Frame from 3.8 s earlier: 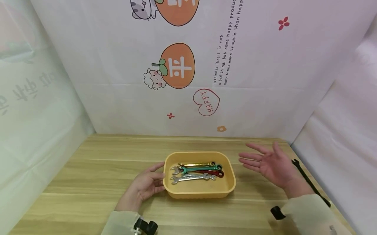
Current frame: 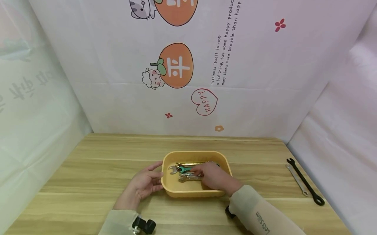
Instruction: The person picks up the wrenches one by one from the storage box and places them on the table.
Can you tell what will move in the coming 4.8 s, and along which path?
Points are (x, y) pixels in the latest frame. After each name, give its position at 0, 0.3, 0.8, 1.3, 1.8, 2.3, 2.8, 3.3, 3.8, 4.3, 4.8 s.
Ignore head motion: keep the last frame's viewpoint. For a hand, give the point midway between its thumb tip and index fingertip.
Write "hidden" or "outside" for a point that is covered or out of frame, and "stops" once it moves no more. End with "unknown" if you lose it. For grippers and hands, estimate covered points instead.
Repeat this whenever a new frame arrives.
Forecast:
silver open-end wrench: (197, 178) (198, 173) (205, 163) (218, 157) (246, 159) (270, 174) (280, 180) (281, 180) (281, 180) (284, 181) (289, 180)
right hand: (202, 174) (203, 171) (208, 159) (220, 150) (249, 152) (273, 168) (283, 176) (286, 178) (286, 173) (285, 171) (290, 172)

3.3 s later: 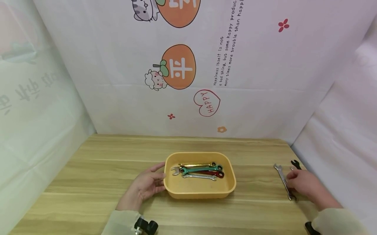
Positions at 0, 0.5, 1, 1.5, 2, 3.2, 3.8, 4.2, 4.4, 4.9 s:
silver open-end wrench: (285, 182) (285, 182) (288, 183) (293, 182) hidden (294, 182) stops
right hand: (290, 180) (290, 175) (290, 173) (294, 174) (296, 160) (203, 163) (202, 167) (201, 171) (202, 176) (205, 178)

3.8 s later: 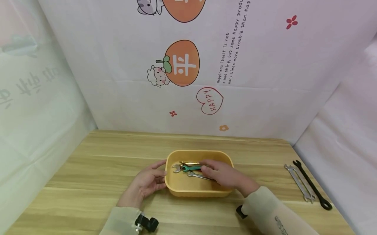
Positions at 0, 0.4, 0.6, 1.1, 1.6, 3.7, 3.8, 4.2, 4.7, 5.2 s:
silver open-end wrench: (203, 177) (203, 178) (203, 178) (204, 179) (203, 180) (295, 173) (295, 179) (289, 182) (289, 183) (292, 183)
right hand: (203, 166) (203, 170) (203, 175) (206, 177) (205, 177) (292, 166) (294, 172) (291, 174) (292, 172) (294, 174)

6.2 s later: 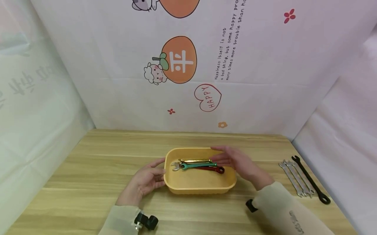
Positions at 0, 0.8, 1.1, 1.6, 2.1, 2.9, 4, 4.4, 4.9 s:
green ratchet wrench: (201, 165) (200, 169) (200, 169) (201, 169) (201, 169) (202, 158) (233, 147) (256, 153) (275, 171)
right hand: (222, 148) (205, 155) (205, 159) (205, 163) (206, 163) (206, 156) (236, 140) (259, 146) (277, 164)

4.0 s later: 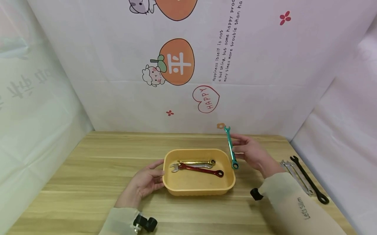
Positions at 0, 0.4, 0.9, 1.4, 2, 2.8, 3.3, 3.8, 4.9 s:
green ratchet wrench: (232, 148) (254, 154) (273, 171) (275, 179) (277, 180) (285, 180) stops
right hand: (235, 141) (257, 147) (275, 164) (277, 172) (279, 170) (287, 173) (270, 152) (220, 144) (201, 162)

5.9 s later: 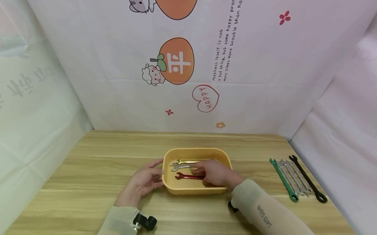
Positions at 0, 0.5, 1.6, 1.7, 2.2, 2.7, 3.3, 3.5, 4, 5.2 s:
red ratchet wrench: (199, 177) (199, 179) (208, 159) (212, 154) (247, 150) (270, 169) (270, 180) (271, 180) (272, 180) (271, 171)
right hand: (200, 174) (201, 175) (209, 152) (214, 147) (251, 143) (273, 161) (273, 172) (274, 172) (274, 169) (220, 146)

